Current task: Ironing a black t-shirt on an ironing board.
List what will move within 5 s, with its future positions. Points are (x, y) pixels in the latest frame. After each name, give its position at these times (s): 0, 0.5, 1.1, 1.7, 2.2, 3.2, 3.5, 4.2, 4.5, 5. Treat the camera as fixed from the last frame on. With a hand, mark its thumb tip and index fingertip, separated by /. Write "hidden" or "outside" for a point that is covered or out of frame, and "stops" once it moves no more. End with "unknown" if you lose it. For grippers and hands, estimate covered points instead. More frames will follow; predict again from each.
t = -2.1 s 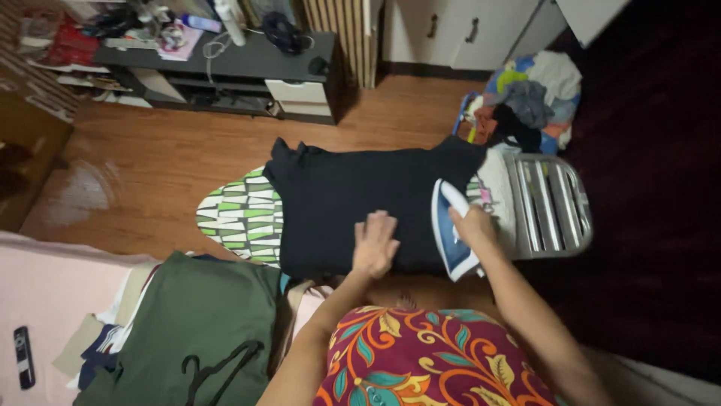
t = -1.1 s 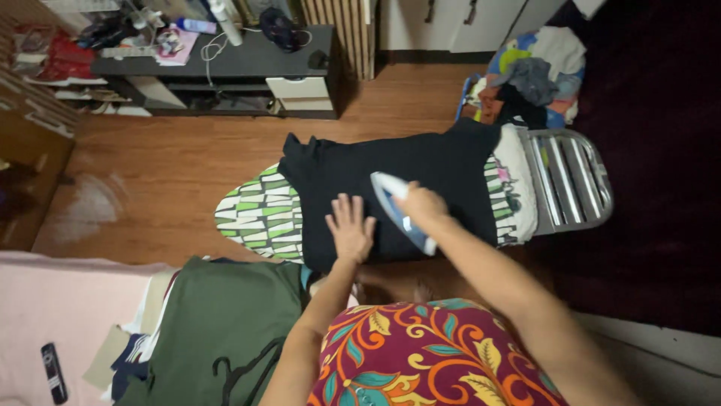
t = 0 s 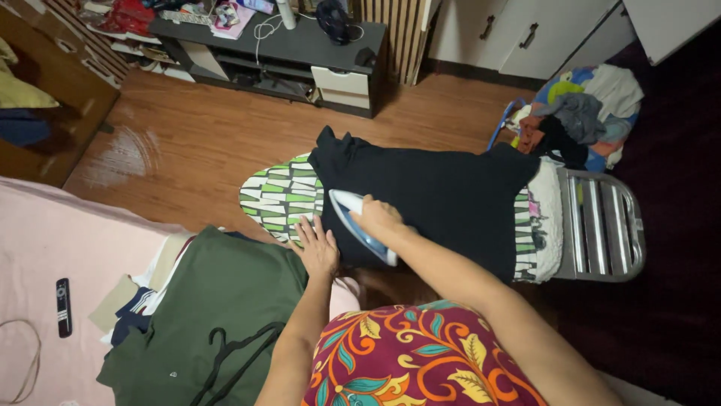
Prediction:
blue and white iron: (362, 228) (485, 214) (517, 248) (610, 238) (594, 227) (604, 203) stops
black t-shirt: (419, 205) (419, 205) (419, 205) (419, 205) (419, 205) (422, 199) (416, 211) (418, 190) (415, 186) (416, 192)
left hand: (329, 232)/(314, 216) (433, 235)/(432, 208) (489, 247)/(489, 218) (545, 257)/(555, 228) (456, 227)/(451, 204) (329, 226)/(321, 232) (323, 244)/(315, 249) (404, 201)/(406, 187) (438, 149)/(431, 138) (444, 134)/(432, 132)
right hand: (353, 213)/(371, 205) (482, 195)/(501, 198) (516, 232)/(533, 235) (617, 216)/(634, 223) (599, 206)/(619, 210) (511, 225)/(520, 225) (508, 248)/(516, 249) (506, 196)/(508, 189) (496, 161)/(496, 149) (498, 166)/(502, 158)

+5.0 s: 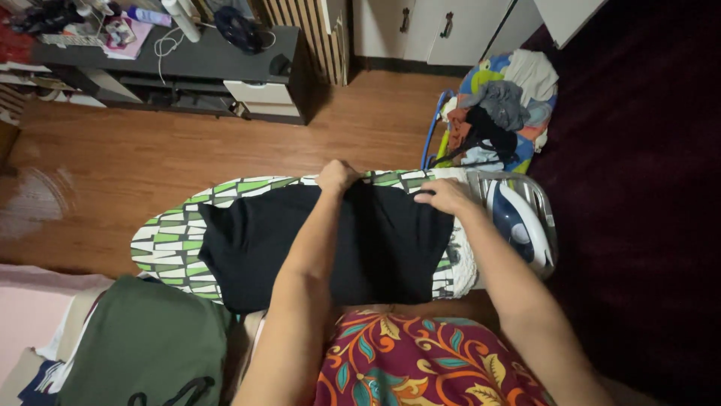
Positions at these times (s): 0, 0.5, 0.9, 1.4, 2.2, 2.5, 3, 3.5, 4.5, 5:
blue and white iron: (519, 226) (519, 226) (519, 226) (519, 226) (512, 237) (507, 230) (393, 217) (409, 213) (418, 230) (458, 241)
black t-shirt: (336, 242) (342, 242) (340, 248) (337, 246) (321, 246) stops
left hand: (359, 173)/(348, 171) (360, 170)/(351, 163) (395, 206)/(395, 187) (369, 200)/(362, 190) (424, 254)/(418, 222) (373, 212)/(364, 191) (354, 204)/(345, 192) (354, 202)/(345, 193) (359, 205)/(349, 194) (389, 189)/(386, 178)
right hand: (416, 201)/(422, 190) (442, 214)/(450, 202) (437, 218)/(439, 198) (435, 208)/(443, 200) (507, 224)/(516, 225) (493, 212)/(512, 217) (380, 204)/(397, 198) (400, 197)/(419, 191) (408, 210)/(427, 205) (450, 218)/(468, 223)

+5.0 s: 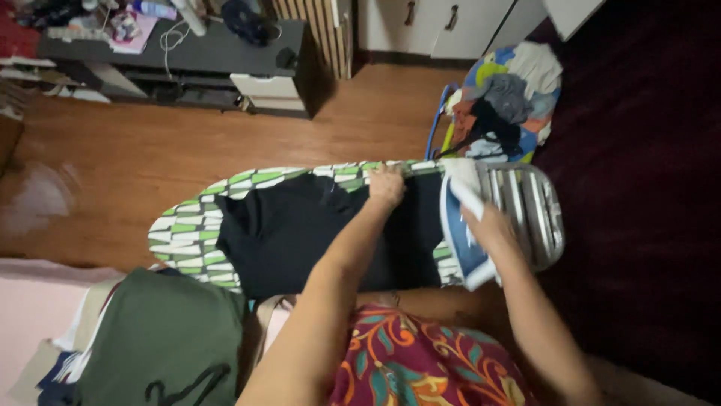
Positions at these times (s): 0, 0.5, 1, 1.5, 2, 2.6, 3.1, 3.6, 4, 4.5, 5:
blue and white iron: (469, 232) (428, 292) (400, 269) (399, 229) (392, 189) (370, 206) (293, 204) (278, 220) (264, 262) (233, 246) (219, 239)
black t-shirt: (332, 233) (336, 226) (361, 223) (349, 222) (346, 221) (343, 218) (350, 220) (340, 227) (344, 220) (345, 226) (348, 227)
left hand: (399, 182)/(396, 171) (462, 192)/(463, 183) (404, 169)/(401, 160) (403, 151)/(404, 147) (339, 185)/(323, 160) (260, 172)/(250, 169) (243, 189)/(233, 181) (212, 225)/(190, 234) (207, 235)/(210, 245) (198, 240)/(194, 241) (196, 243)/(193, 245)
right hand: (461, 210)/(478, 215) (422, 284)/(440, 277) (402, 267)/(412, 269) (401, 213)/(413, 219) (396, 170)/(410, 176) (365, 184)/(386, 188) (282, 190)/(305, 185) (263, 198)/(290, 194) (254, 245)/(279, 235) (218, 229)/(242, 217) (202, 224)/(227, 211)

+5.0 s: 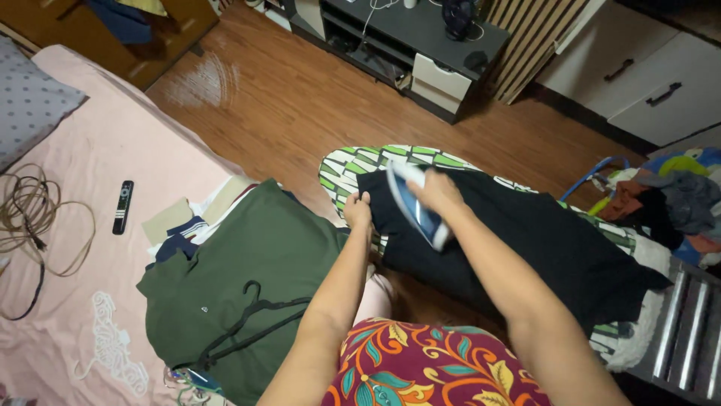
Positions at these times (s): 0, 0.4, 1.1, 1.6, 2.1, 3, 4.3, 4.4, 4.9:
blue and white iron: (418, 204) (383, 199) (471, 254) (463, 205) (474, 198) (533, 241) (492, 271) (489, 247) (458, 267)
left hand: (367, 193)/(361, 193) (341, 198)/(343, 203) (422, 191)/(426, 174) (424, 201)/(433, 181) (425, 206)/(434, 181) (503, 176)/(503, 163) (431, 246)/(423, 223) (417, 242)/(398, 223) (396, 235)/(385, 239)
right hand: (408, 184)/(427, 182) (375, 179)/(394, 177) (470, 234)/(487, 238) (467, 185)/(482, 191) (473, 178)/(489, 182) (538, 221)/(553, 229) (497, 250)/(513, 259) (492, 228)/(509, 236) (456, 246)/(474, 249)

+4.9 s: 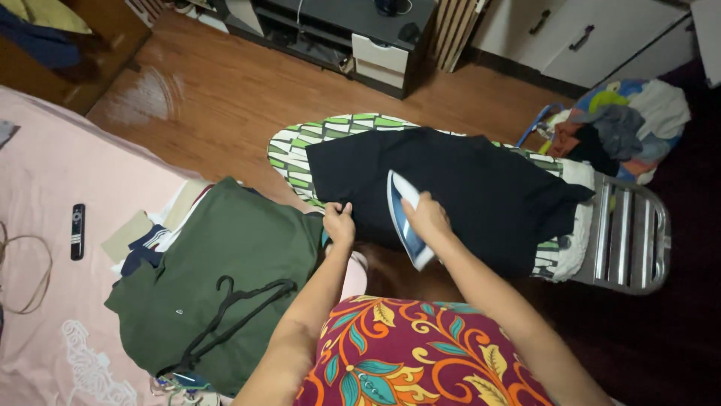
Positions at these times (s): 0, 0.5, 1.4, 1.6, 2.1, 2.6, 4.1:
blue and white iron: (409, 220) (407, 212) (479, 226) (478, 208) (494, 223) (537, 292) (658, 257)
left hand: (349, 203)/(340, 209) (352, 199)/(342, 201) (455, 231)/(437, 197) (453, 231)/(437, 197) (453, 231)/(438, 197) (496, 234)/(493, 205) (458, 146)/(458, 121)
right hand: (403, 200)/(423, 201) (398, 189)/(417, 189) (476, 207)/(494, 212) (480, 190)/(497, 197) (498, 198)/(515, 208) (543, 260)/(553, 268) (590, 208)/(611, 204)

